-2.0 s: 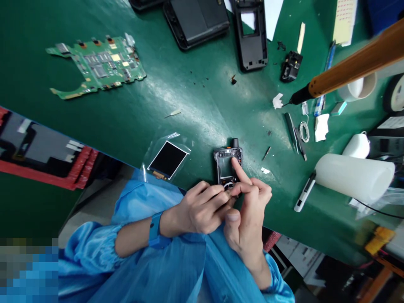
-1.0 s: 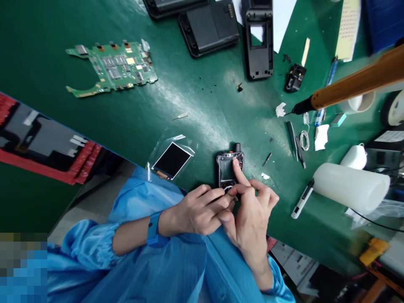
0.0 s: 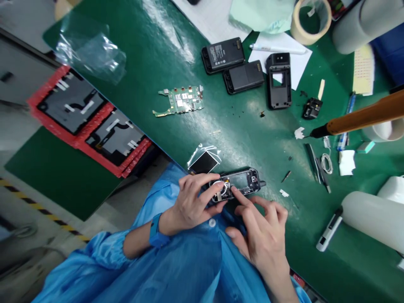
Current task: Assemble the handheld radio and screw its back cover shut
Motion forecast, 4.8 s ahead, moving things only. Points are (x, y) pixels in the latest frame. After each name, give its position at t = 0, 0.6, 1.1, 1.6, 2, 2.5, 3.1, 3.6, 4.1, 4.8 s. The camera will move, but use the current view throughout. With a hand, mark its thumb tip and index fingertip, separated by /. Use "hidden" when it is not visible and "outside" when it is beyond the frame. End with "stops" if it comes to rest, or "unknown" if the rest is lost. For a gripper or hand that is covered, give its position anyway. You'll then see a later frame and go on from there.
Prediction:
left hand: (225, 196)/(222, 184) (221, 192)/(224, 182) (221, 190)/(223, 185) (223, 190)/(223, 187) (223, 192)/(223, 186) (222, 192)/(222, 187) (224, 191)/(223, 185) (230, 195)/(228, 187) stops
right hand: (228, 227)/(234, 214) (229, 221)/(237, 208) (242, 217)/(248, 210) (239, 225)/(243, 209) (215, 236)/(228, 211) (221, 231)/(229, 205) (237, 227)/(244, 204) (233, 226)/(239, 204) (231, 211)/(240, 201) (275, 220)/(264, 209)

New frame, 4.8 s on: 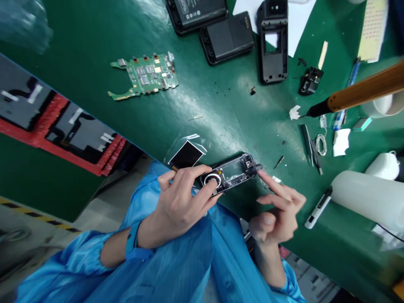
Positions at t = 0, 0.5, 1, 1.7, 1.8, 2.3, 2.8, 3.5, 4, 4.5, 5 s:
clear housing protective film: (234, 172) (235, 169) (235, 166) (232, 168) (231, 168) (233, 168) (232, 173) (231, 175) (232, 179) (234, 182) (233, 182)
left hand: (215, 183)/(215, 182) (225, 197)/(237, 173) (230, 211)/(233, 186) (218, 184)/(228, 185) (218, 186)/(229, 188) (225, 191)/(238, 187) (214, 190)/(218, 175) (208, 183)/(214, 176) (199, 179)/(223, 177) (198, 178)/(217, 176) (200, 180)/(215, 181)
right hand: (266, 215)/(255, 200) (256, 179)/(269, 168) (248, 180)/(270, 166) (246, 180)/(268, 166) (246, 180)/(268, 166) (254, 181)/(271, 167) (263, 193)/(265, 193) (218, 219)/(229, 209) (234, 210)/(232, 177) (228, 208)/(226, 178) (226, 205)/(224, 175)

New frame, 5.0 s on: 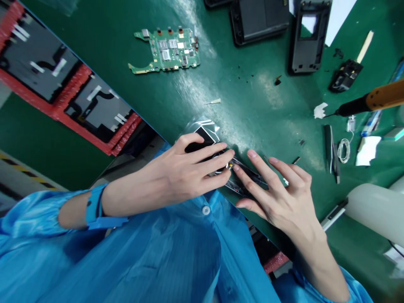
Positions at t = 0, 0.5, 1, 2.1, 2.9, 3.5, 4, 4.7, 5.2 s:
black radio front housing: (236, 175) (236, 175) (231, 174) (232, 170) (234, 173) (235, 172) (234, 172) (243, 175) (309, 204)
clear housing protective film: (243, 177) (242, 178) (238, 179) (239, 171) (241, 175) (241, 174) (242, 174) (250, 174) (315, 206)
left hand: (210, 169)/(224, 173) (209, 166)/(225, 170) (206, 164)/(229, 168) (212, 167)/(219, 167) (208, 166)/(223, 165) (208, 167)/(224, 165) (218, 174)/(232, 163) (235, 185)/(231, 168) (283, 229)/(276, 191)
right hand: (233, 200)/(234, 168) (235, 203)/(236, 167) (226, 221)/(225, 177) (222, 221)/(226, 175) (219, 199)/(232, 165) (237, 205)/(256, 165) (264, 219)/(269, 178) (287, 216)/(299, 193) (234, 228)/(274, 184)

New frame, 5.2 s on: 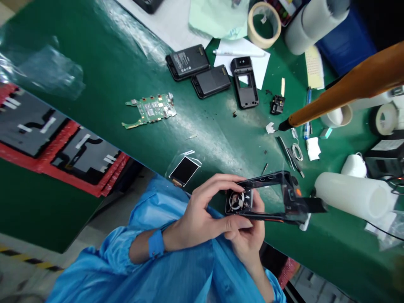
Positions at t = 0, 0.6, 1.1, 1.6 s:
black radio front housing: (268, 199) (269, 194) (263, 193) (253, 195)
clear housing protective film: (271, 199) (273, 188) (264, 188) (252, 190)
left hand: (252, 221)/(245, 194) (254, 236)/(249, 194) (254, 228)/(248, 204) (240, 213)/(239, 214)
right hand: (223, 233)/(247, 189) (246, 228)/(250, 189) (249, 236)/(245, 191) (240, 236)/(239, 192)

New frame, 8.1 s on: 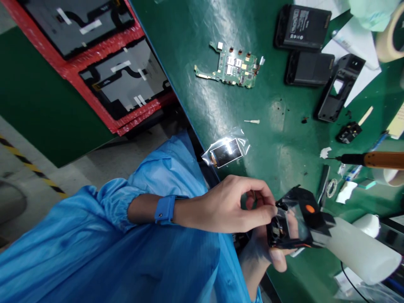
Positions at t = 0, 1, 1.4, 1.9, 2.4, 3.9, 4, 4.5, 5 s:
black radio front housing: (298, 222) (274, 216) (282, 202) (276, 194) (277, 195) (273, 189) stops
small LCD screen: (227, 152) (227, 152) (227, 152) (227, 152) (227, 152) (234, 178) (235, 179) (245, 181) (240, 177)
clear housing protective film: (260, 242) (226, 207) (220, 151) outside outside hidden hidden hidden hidden
clear screen protective film: (227, 150) (227, 150) (227, 150) (227, 150) (227, 150) (236, 171) (238, 170) (245, 179) (243, 178)
left hand: (276, 213)/(268, 214) (237, 201)/(221, 205) (208, 162)/(191, 169) outside outside (233, 200)/(227, 204) (231, 205)/(226, 208) (238, 211)/(231, 215) (249, 195)/(248, 163)
right hand: (280, 257)/(277, 209) (270, 228)/(298, 212) (272, 211)/(295, 200) (260, 202)/(283, 193) (262, 200)/(288, 191) (265, 198)/(253, 175) (270, 196)/(254, 178) (284, 195)/(262, 190) (256, 198)/(263, 197)

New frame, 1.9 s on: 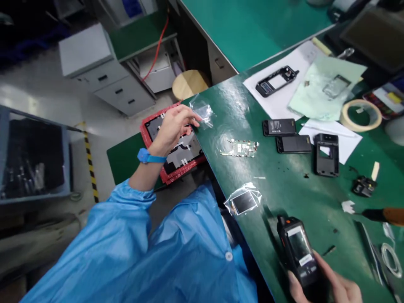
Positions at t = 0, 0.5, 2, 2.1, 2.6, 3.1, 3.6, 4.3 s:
black radio front housing: (300, 252) (301, 253) (290, 242) stops
small LCD screen: (244, 202) (244, 202) (248, 224) (250, 225) (258, 227) (252, 223) (216, 200) (151, 160)
clear screen protective film: (244, 199) (244, 199) (249, 219) (251, 218) (257, 226) (253, 224) (218, 207) (198, 111)
left hand: (197, 110)/(190, 115) (205, 125)/(205, 118) (245, 242)/(242, 248) (245, 248)/(242, 254) (249, 251)/(244, 255) (254, 235)/(250, 210) (220, 213)/(220, 190) (115, 151)/(155, 145)
right hand: (286, 262)/(308, 251) (288, 259)/(309, 247) (269, 241)/(260, 221) (272, 239)/(262, 224) (280, 237)/(270, 237) (262, 240)/(263, 237) (223, 216)/(219, 210) (204, 114)/(201, 105)

